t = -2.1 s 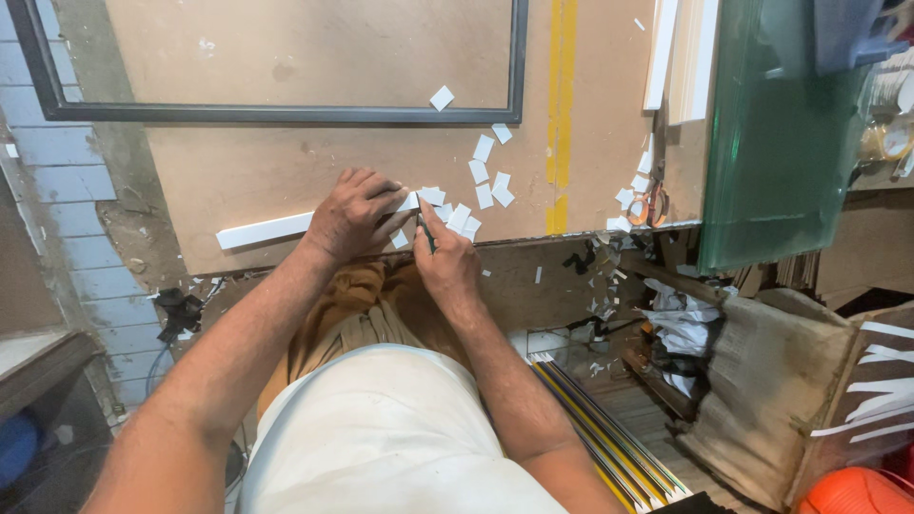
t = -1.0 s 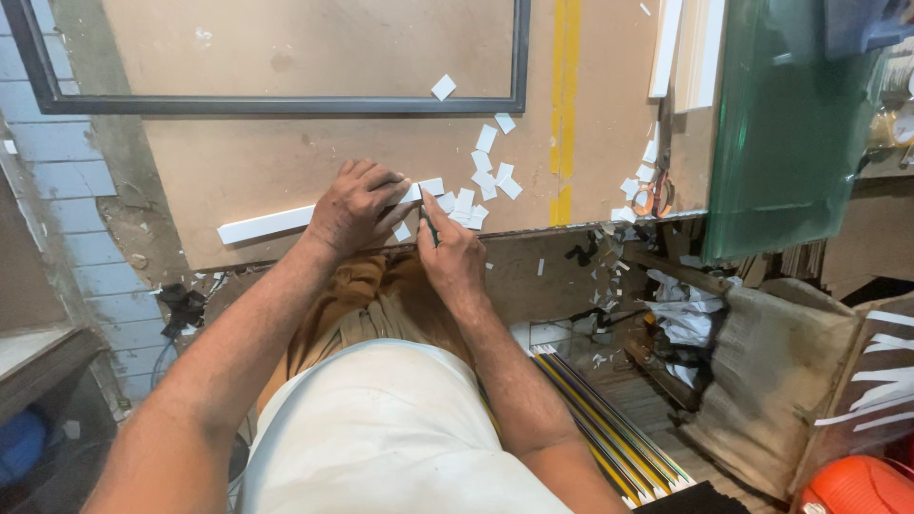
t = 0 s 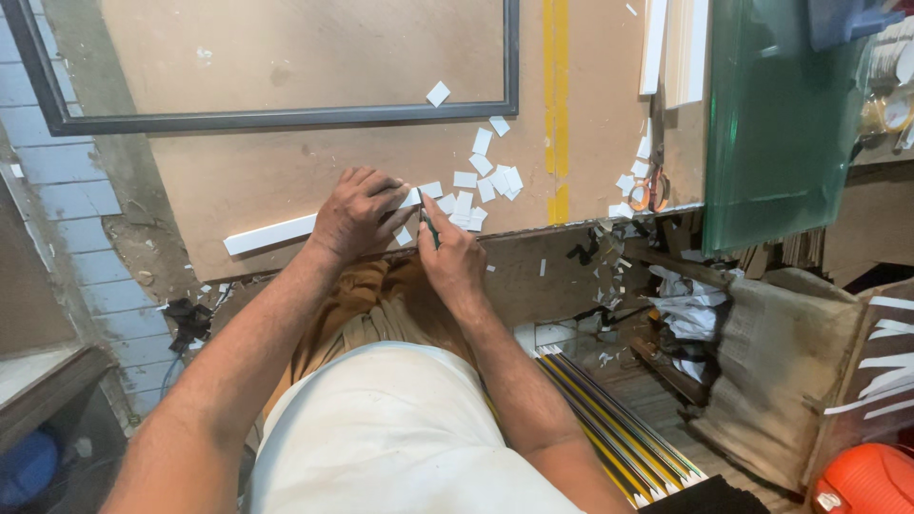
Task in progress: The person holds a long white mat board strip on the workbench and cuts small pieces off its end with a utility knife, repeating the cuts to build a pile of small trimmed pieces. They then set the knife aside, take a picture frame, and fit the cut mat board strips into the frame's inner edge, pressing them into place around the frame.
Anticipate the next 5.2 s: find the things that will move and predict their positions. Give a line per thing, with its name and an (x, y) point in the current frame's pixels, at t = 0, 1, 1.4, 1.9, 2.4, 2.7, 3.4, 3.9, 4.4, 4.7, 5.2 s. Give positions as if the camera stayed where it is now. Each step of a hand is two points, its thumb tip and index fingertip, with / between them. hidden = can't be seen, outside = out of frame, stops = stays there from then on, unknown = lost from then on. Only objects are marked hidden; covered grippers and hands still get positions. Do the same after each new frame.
teal utility knife with red cap: (434, 234) (446, 237) (434, 237) (441, 235) (429, 259) (449, 238) (425, 250) (459, 245) (418, 242) (426, 252) (417, 240)
right hand: (423, 227)/(426, 193) (437, 225)/(444, 192) (424, 232)/(424, 199) (429, 229)/(435, 195) (423, 252)/(426, 218) (438, 230)/(446, 198) (417, 241)/(420, 206) (455, 230)/(468, 199) (412, 230)/(415, 193) (423, 244)/(426, 211) (412, 227)/(417, 192)

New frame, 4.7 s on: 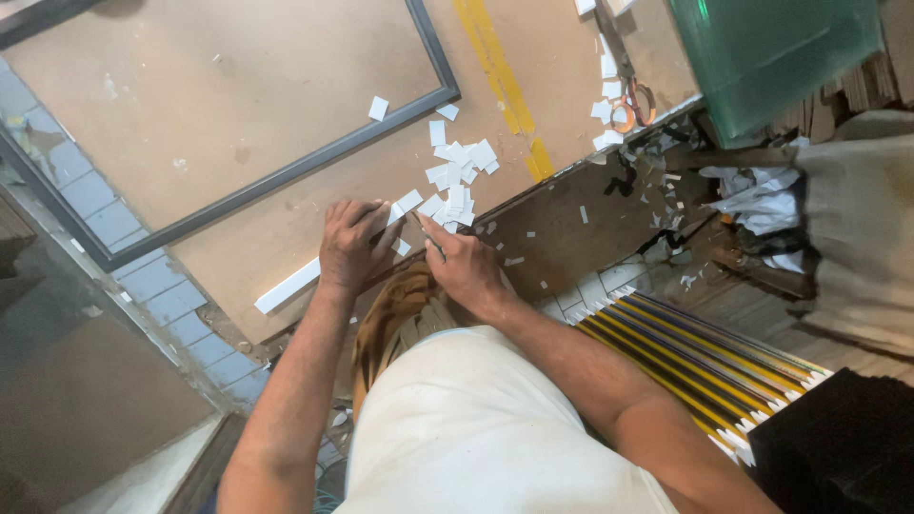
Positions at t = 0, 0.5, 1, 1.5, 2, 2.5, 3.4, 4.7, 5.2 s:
bundle of short white mat board strips: (334, 257) (328, 261) (330, 261) (332, 258) (329, 262) (314, 273) outside outside outside
teal utility knife with red cap: (438, 250) (425, 242) (435, 248) (457, 219) (455, 180) (466, 164) (466, 164) (466, 164) (451, 159)
pile of small white mat board pieces: (456, 176) (456, 176) (456, 176) (465, 197) hidden hidden hidden hidden hidden
left hand: (396, 224)/(388, 206) (396, 225)/(387, 207) (398, 224)/(389, 205) (399, 223)/(390, 206) (401, 224)/(383, 184) (385, 221)/(372, 162) (480, 42)/(470, 28) outside (502, 154)/(484, 125)
right hand: (429, 245)/(422, 214) (413, 234)/(405, 200) (424, 244)/(419, 212) (445, 217)/(433, 183) (436, 173)/(429, 136) (380, 219)/(368, 208) (520, 113)/(508, 97) outside (603, 111)/(613, 82)

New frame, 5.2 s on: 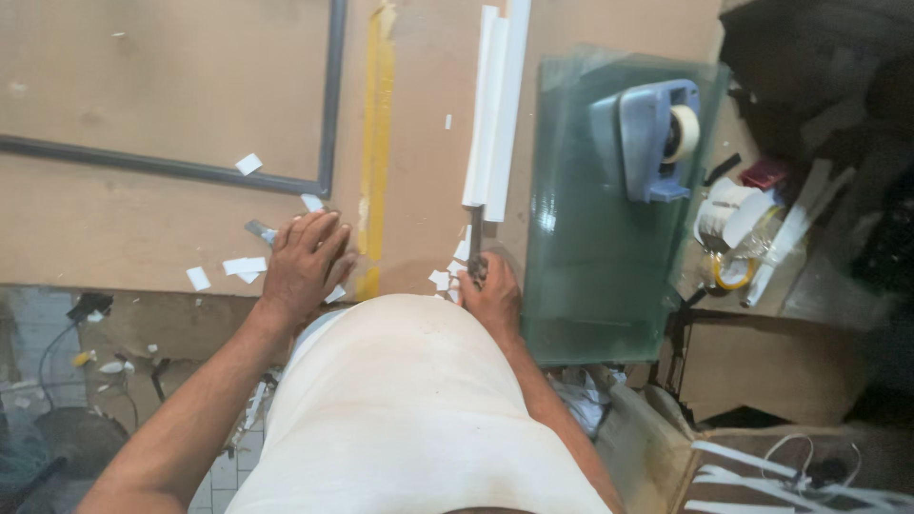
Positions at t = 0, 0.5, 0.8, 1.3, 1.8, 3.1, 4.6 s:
teal utility knife with red cap: (283, 241) (282, 271) (164, 246) (22, 218) outside outside (177, 295)
dark rectangular picture frame: (129, 60) (129, 60) (129, 60) (129, 60) (96, 38) (233, 152) (200, 141)
left hand: (348, 259)/(345, 228) (295, 279)/(295, 249) (184, 258)/(162, 228) (58, 221)/(15, 197) outside (36, 199)/(27, 201) (177, 287)/(200, 264)
right hand: (460, 274)/(481, 257) (450, 281)/(469, 250) (418, 307)/(452, 278) (251, 297)/(246, 256) (300, 167)/(337, 152) (387, 299)/(406, 300) (329, 273)/(345, 259)

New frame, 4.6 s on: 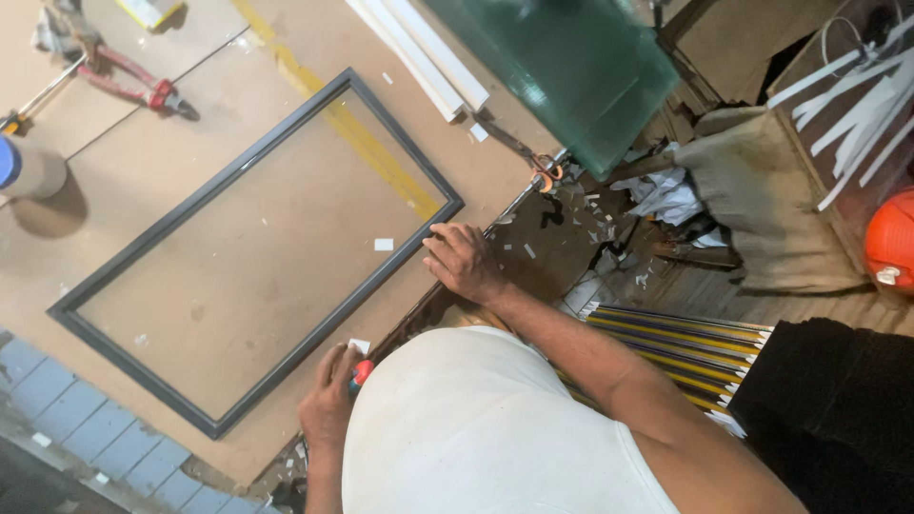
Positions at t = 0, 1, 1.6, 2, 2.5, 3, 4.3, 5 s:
bundle of short white mat board strips: (404, 51) (404, 51) (404, 51) (404, 51) (404, 51) (404, 51) (380, 41) (373, 45)
teal utility knife with red cap: (358, 378) (412, 403) (436, 365) (426, 387) (380, 408) (327, 281) (209, 48) (209, 48)
blue tape dispenser: hidden outside (503, 126) (489, 172) (492, 171) (491, 173) (508, 87) (459, 84)
stack of long white mat board strips: (424, 37) (424, 37) (424, 37) (424, 37) (424, 37) (424, 37) outside outside
left hand: (350, 381)/(347, 350) (428, 384)/(408, 381) (444, 351)/(427, 356) (435, 379)/(415, 377) (390, 408)/(375, 409) (336, 295)/(319, 280) (403, 106)/(426, 64) (395, 112)/(410, 96)
right hand: (427, 259)/(426, 238) outside (538, 150)/(536, 129) (511, 204)/(515, 167) (503, 210)/(517, 185) (502, 218)/(518, 189) (531, 119)/(541, 94) (478, 119)/(492, 82)

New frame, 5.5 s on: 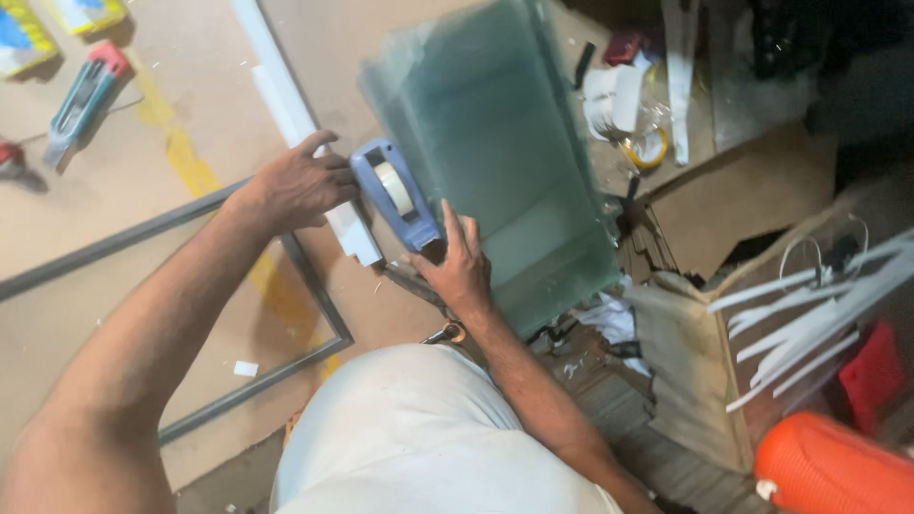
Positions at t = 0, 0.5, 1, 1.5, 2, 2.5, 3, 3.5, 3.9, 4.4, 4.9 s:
bundle of short white mat board strips: (304, 150) (312, 168) stops
dark rectangular picture frame: (129, 357) (129, 357) (129, 357) (124, 331) (129, 334) (116, 344) (86, 383) stops
long white mat board strip: hidden hidden hidden hidden hidden (270, 85) (84, 319) (128, 374) (90, 353) (148, 406) (183, 410)
long white mat board strip: hidden hidden hidden hidden hidden hidden (41, 351) (38, 429) (31, 389) stops
stack of long white mat board strips: (293, 100) (283, 127) stops
left hand: (319, 207)/(337, 196) (303, 243)/(303, 196) (247, 350)/(196, 313) (9, 501)/outside (9, 494)/outside (18, 487)/outside (200, 348)/(210, 290) (135, 344)/(152, 332) (102, 363)/(155, 344) (17, 448)/(23, 432) (43, 486)/(19, 489)
right hand: (412, 256)/(454, 211) (517, 314)/(576, 313) (406, 230)/(440, 197) (375, 274)/(384, 256) (348, 260)/(387, 235) (389, 221)/(407, 221) (285, 280)/(306, 260) (329, 252)/(330, 241) (324, 265)/(331, 271) (351, 305)/(356, 301) (357, 311)/(369, 299)

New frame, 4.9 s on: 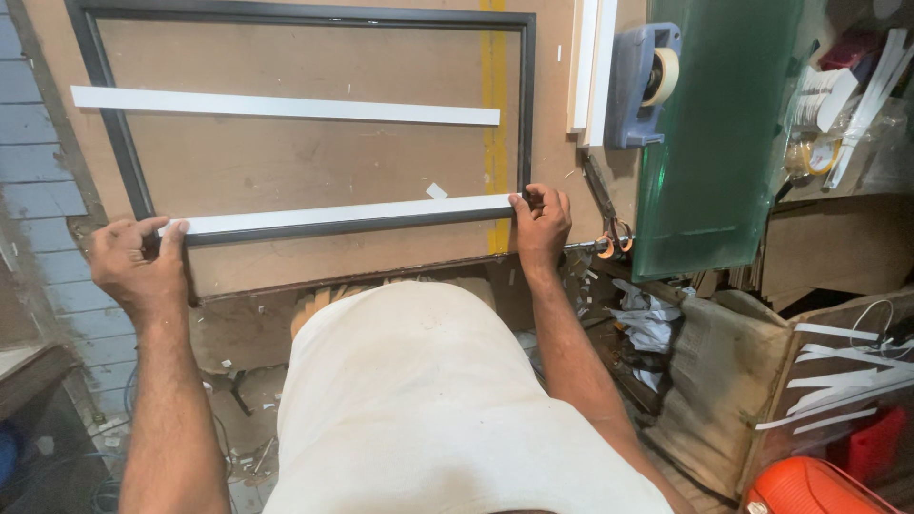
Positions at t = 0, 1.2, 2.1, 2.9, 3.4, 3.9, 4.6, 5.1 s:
bundle of short white mat board strips: (581, 50) (581, 50) (581, 50) (581, 50) (573, 21) (550, 68) stops
dark rectangular picture frame: (317, 123) (317, 123) (287, 145) (298, 142) (292, 148) stops
long white mat board strip: (343, 214) (341, 236) stops
long white mat board strip: (291, 107) (318, 35) (280, 58) stops
left hand: (182, 231)/(165, 223) (208, 80)/(149, 21) (153, 177)/(56, 157) (173, 209)/(97, 191) (180, 214)/(116, 197) (191, 215)/(136, 196) (228, 205)/(186, 181) (248, 193)/(210, 167)
right hand: (513, 196)/(529, 190) (462, 83)/(507, 32) (499, 141)/(531, 122) (524, 136)/(564, 128) (541, 110)/(560, 116) (523, 158)/(548, 153) (547, 129)/(557, 130) (537, 131)/(556, 129)

